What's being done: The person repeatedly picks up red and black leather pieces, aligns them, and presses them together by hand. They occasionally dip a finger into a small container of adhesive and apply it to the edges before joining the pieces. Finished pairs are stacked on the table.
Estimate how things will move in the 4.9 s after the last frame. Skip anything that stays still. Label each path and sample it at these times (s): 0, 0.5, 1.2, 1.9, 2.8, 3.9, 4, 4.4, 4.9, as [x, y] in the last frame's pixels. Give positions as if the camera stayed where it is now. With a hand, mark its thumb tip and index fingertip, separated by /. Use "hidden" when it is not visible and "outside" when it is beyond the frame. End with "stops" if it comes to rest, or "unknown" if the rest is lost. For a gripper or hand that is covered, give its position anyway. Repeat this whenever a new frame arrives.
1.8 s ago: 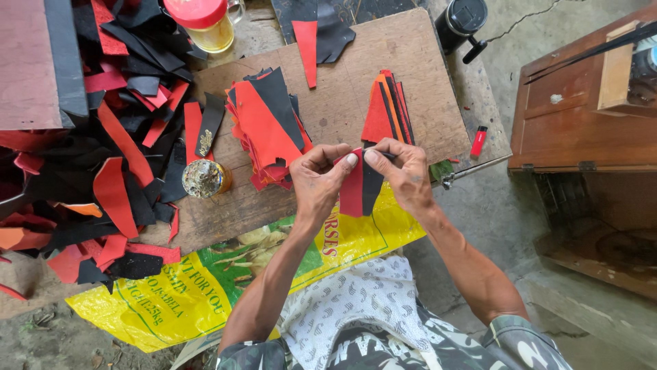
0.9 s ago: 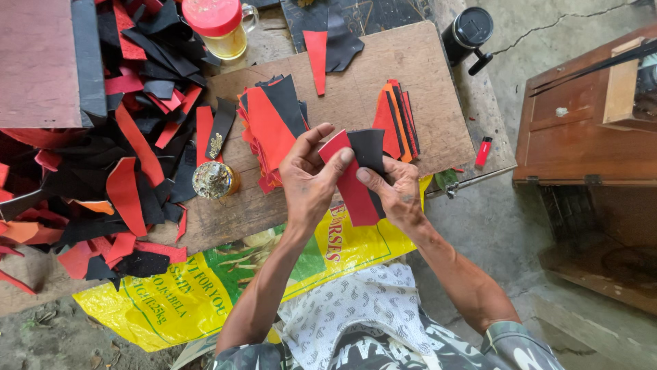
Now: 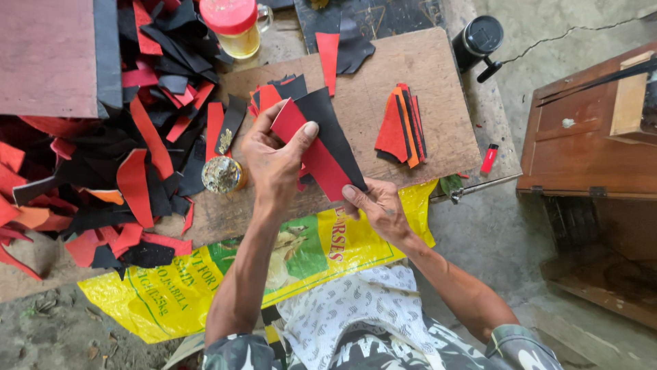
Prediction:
joined crimson and black leather pair: [319, 142] [298, 128] [284, 117] stops
red triangular leather piece: [390, 132] [390, 132] [390, 132] [402, 116] [368, 222] [296, 187] [305, 178] [342, 149] [357, 150]
black triangular leather piece: [386, 156] [386, 156] [386, 156] hidden [370, 206] [394, 157] [381, 161] [383, 157] [388, 163]
left hand: [314, 125]/[297, 104] [293, 102]/[283, 78] [286, 88]/[247, 46] [402, 162]/[412, 135] [365, 193]/[353, 166] [309, 194]/[266, 155] [317, 186]/[276, 150] [353, 177]/[351, 152] [360, 180]/[356, 141]
right hand: [346, 188]/[345, 201] [333, 207]/[314, 197] [378, 193]/[383, 186] [423, 151]/[429, 123] [425, 150]/[423, 133] [394, 170]/[399, 142] [382, 170]/[389, 148] [377, 180]/[384, 149] [381, 188]/[391, 152]

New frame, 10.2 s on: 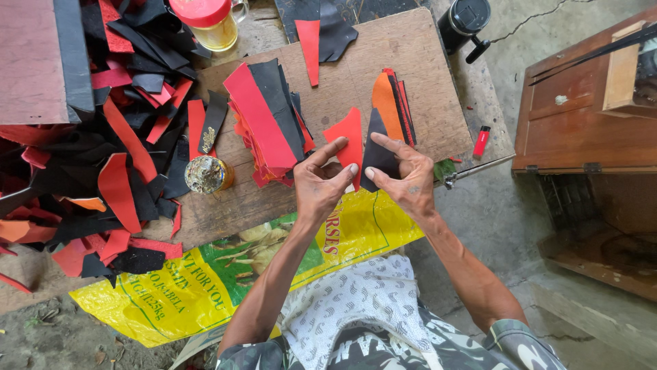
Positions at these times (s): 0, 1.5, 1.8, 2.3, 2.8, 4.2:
red triangular leather piece: [346, 141] [350, 150] [354, 161] [351, 162] [351, 170] [351, 180]
black triangular leather piece: [379, 154] [379, 163] [380, 172] [377, 174] [380, 178] [377, 189]
left hand: [356, 167]/[344, 139] [362, 168]/[352, 142] [364, 171]/[357, 142] [361, 169]/[356, 145] stops
right hand: [370, 173]/[375, 137] [369, 172]/[371, 147] [374, 177]/[372, 150] stops

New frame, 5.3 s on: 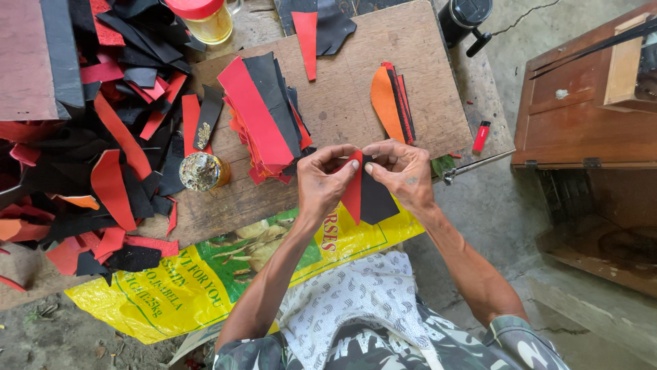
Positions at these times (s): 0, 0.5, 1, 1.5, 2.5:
red triangular leather piece: [350, 185] [352, 186] [353, 185] [350, 176] [348, 168]
black triangular leather piece: [377, 195] [373, 190] [372, 188] [374, 189] [373, 181]
right hand: [368, 166]/[367, 149] [372, 160]/[378, 142] [368, 162]/[377, 142] [372, 159]/[367, 161] [365, 176]/[360, 170]

